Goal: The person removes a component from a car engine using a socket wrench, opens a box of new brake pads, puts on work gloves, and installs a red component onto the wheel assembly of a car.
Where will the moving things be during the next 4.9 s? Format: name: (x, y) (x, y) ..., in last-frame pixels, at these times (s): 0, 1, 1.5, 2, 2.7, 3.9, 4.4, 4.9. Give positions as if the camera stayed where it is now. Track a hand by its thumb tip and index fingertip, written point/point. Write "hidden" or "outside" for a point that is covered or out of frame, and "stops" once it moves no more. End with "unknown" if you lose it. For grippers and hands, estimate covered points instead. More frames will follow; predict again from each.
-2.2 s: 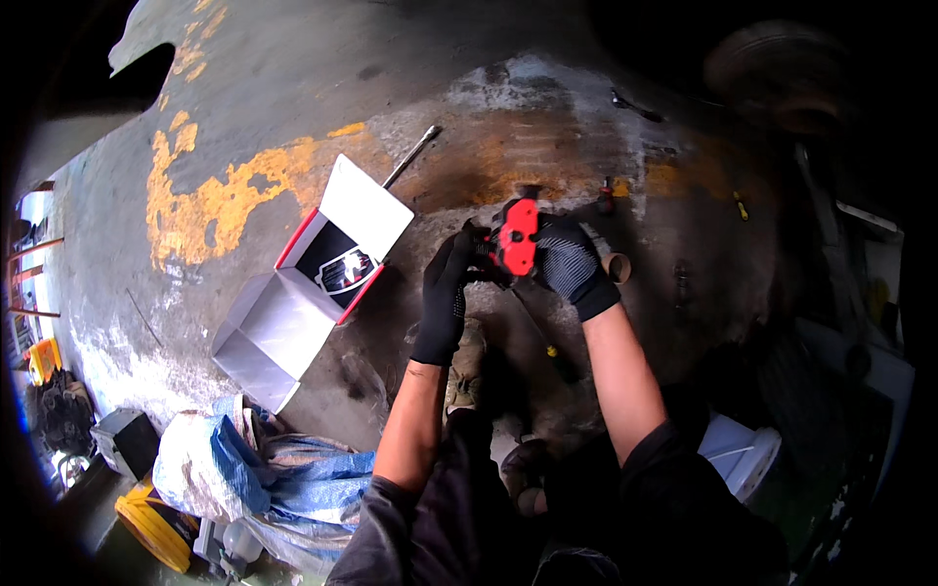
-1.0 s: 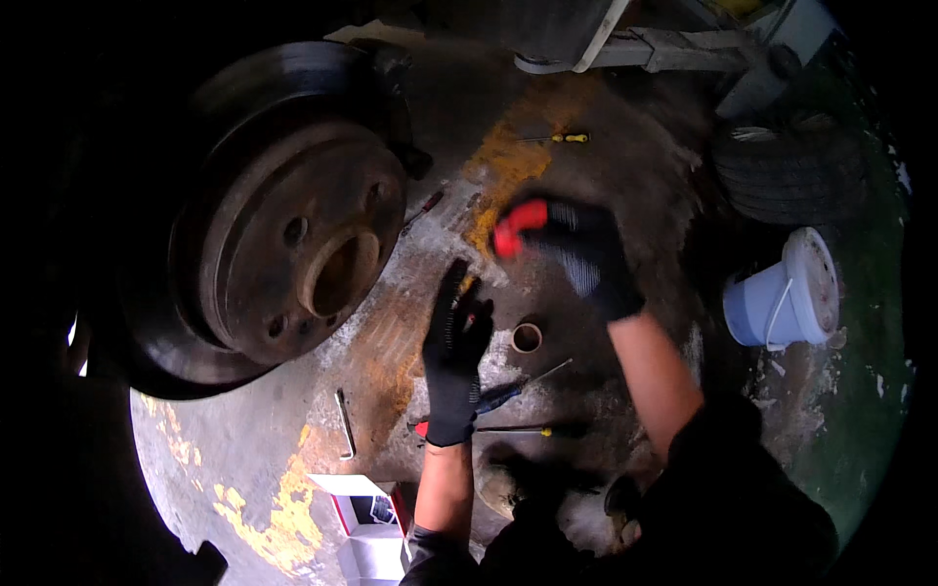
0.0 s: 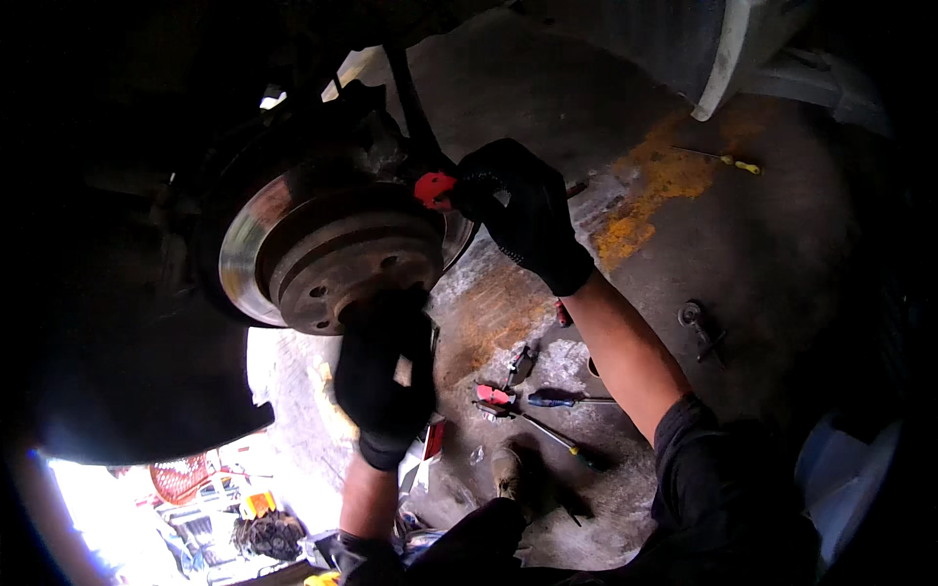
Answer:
red brake pad with metal spring clip: (522, 365) (522, 365) (522, 365) (516, 374) (513, 399) (258, 124) (250, 205) (355, 499)
left hand: (428, 326)/(425, 296) (372, 219)/(380, 164) (390, 262)/(408, 217) (400, 414)/(398, 403) (501, 402)/(514, 379) (245, 156)/(227, 130) (286, 241)/(261, 208) (359, 500)/(366, 466)
right hand: (466, 190)/(471, 172) (447, 198)/(452, 176) (464, 202)/(466, 144) (521, 371)/(506, 352) (542, 364)/(524, 355) (564, 165)/(541, 161) (531, 329)/(509, 263) (404, 470)/(372, 432)

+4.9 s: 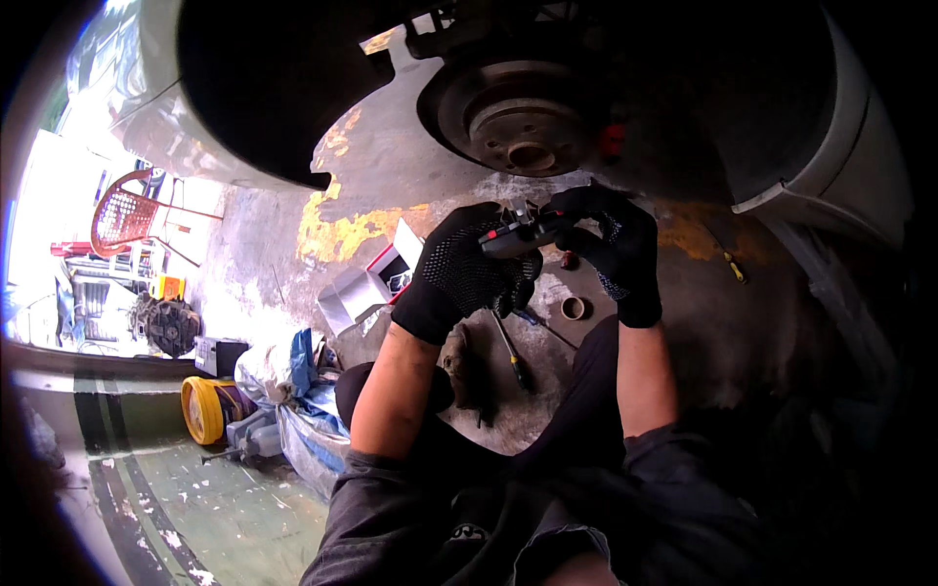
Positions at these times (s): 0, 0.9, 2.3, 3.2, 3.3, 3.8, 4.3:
red brake pad with metal spring clip: (523, 231) (543, 231) (373, 94) (560, 36) (580, 78) (538, 152) (535, 180)
dark metal brake caliper: hidden hidden hidden outside (620, 28) (589, 72) (582, 93)
left hand: (506, 239)/(511, 226) (531, 251)/(537, 230) (389, 75)/(408, 73) (538, 18)/(561, 10) (528, 48)/(577, 28) (567, 134)/(538, 133) (563, 166)/(552, 155)
right hand: (557, 233)/(559, 202) (565, 271)/(581, 251) (503, 13)/outside outside outside (650, 29)/(653, 18) (612, 95)/(584, 78)

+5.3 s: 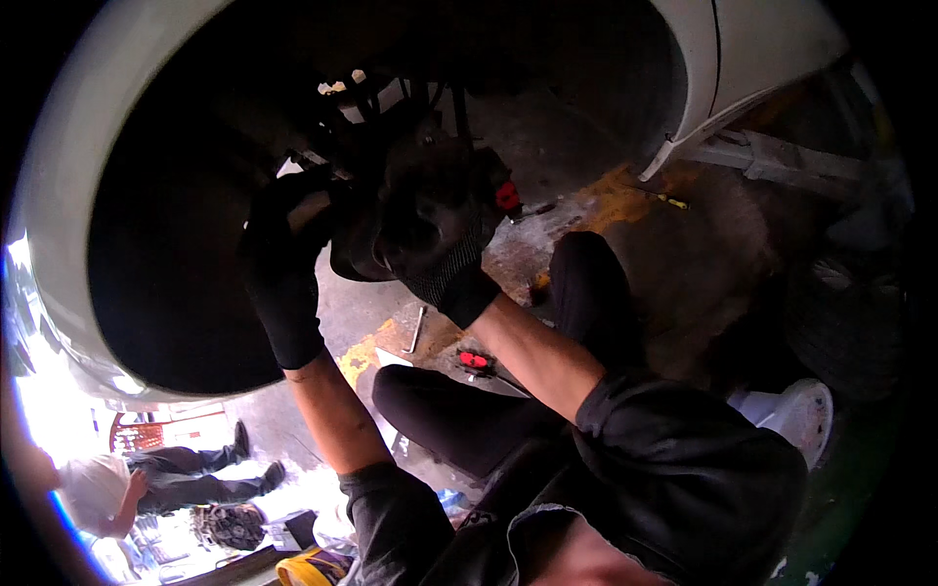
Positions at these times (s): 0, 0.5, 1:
red brake pad with metal spring clip: (311, 208) (408, 241) (426, 231)
dark metal brake caliper: (425, 198) (440, 188) (447, 185)
left hand: (322, 222)/(307, 185) (393, 249)/(394, 210) (415, 239)/(400, 204)
right hand: (400, 215)/(395, 189) (398, 244)/(382, 215) (418, 240)/(404, 211)

